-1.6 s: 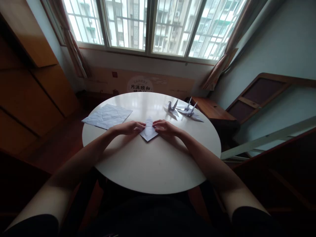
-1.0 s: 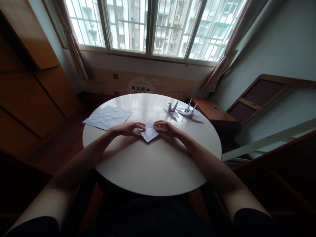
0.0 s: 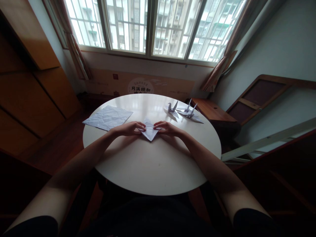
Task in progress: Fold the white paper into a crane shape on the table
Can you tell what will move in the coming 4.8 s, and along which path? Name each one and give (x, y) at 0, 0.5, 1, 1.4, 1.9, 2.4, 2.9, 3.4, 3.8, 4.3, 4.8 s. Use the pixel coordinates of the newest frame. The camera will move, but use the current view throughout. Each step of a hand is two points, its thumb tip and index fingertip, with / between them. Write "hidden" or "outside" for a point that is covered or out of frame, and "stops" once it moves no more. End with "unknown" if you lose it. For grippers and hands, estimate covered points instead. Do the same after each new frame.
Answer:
left hand: (142, 134)/(147, 132) (142, 128)/(146, 130) (142, 126)/(145, 126) (141, 126)/(145, 128) (141, 136)/(147, 129) (139, 136)/(145, 132) (142, 136)/(146, 131) (143, 133)/(145, 132) (145, 130)/(143, 133) (146, 128)/(148, 121) (146, 121)/(150, 114)
right hand: (156, 133)/(153, 130) (160, 133)/(153, 130) (160, 134)/(154, 127) (158, 131)/(155, 130) (157, 134)/(155, 134) (158, 135)/(156, 134) (158, 137)/(155, 133) (157, 133)/(156, 132) (158, 127)/(157, 127) (157, 128)/(158, 128) (156, 126)/(159, 130)

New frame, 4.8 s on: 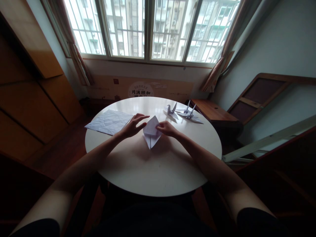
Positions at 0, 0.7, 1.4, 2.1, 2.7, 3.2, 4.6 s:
left hand: (146, 124)/(149, 117) (149, 137)/(157, 139) (149, 136)/(149, 136) (147, 131)/(152, 127) (148, 135)/(150, 127) (148, 132)/(145, 124) (134, 128)/(134, 127)
right hand: (156, 128)/(159, 132) (162, 123)/(161, 118) (155, 134)/(156, 133) (152, 133)/(149, 130) (158, 129)/(156, 129) (152, 137)/(149, 128) (158, 132)/(155, 130)

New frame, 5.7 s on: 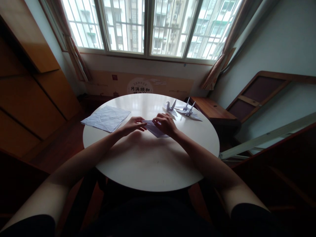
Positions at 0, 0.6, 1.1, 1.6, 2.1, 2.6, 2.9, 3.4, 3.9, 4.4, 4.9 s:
left hand: (148, 124)/(146, 124) (147, 122)/(143, 122) (145, 120)/(141, 121) (146, 123)/(143, 121) (147, 124)/(144, 122) (144, 124)/(144, 122) (144, 123)/(143, 123) (144, 122)/(143, 122) (144, 124)/(143, 122) (141, 119)/(142, 118) (144, 124)/(143, 122)
right hand: (153, 121)/(153, 123) (154, 121)/(154, 123) (154, 121)/(154, 124) (152, 124)/(150, 124) (151, 125)/(148, 123) stops

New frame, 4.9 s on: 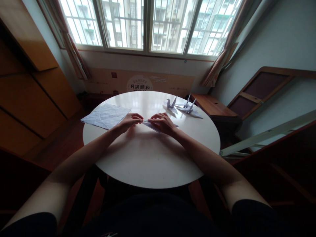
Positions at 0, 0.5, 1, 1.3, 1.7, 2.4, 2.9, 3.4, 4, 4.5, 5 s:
left hand: (144, 121)/(143, 120) (138, 118)/(140, 118) (145, 124)/(144, 118) (146, 122)/(144, 121) (145, 121)/(143, 121) (146, 122)/(143, 121) (144, 121)/(143, 121) (140, 120)/(141, 119) (143, 129)/(148, 127) (147, 133)/(153, 125) (146, 130)/(148, 124)
right hand: (151, 123)/(146, 122) (152, 123)/(149, 123) (152, 121)/(149, 120) (152, 120)/(149, 119) (152, 121)/(148, 119) (151, 122)/(148, 120) (152, 122)/(148, 121) (151, 124)/(148, 123) (152, 126)/(149, 125) (149, 127)/(146, 126) (152, 125)/(152, 119)

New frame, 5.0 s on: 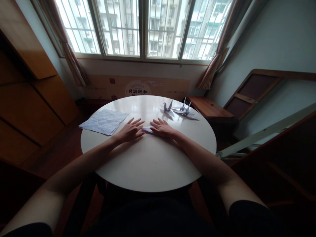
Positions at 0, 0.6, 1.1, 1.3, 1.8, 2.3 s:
left hand: (144, 134)/(146, 128) (149, 141)/(151, 129) (149, 140)/(152, 129) (146, 140)/(150, 129) stops

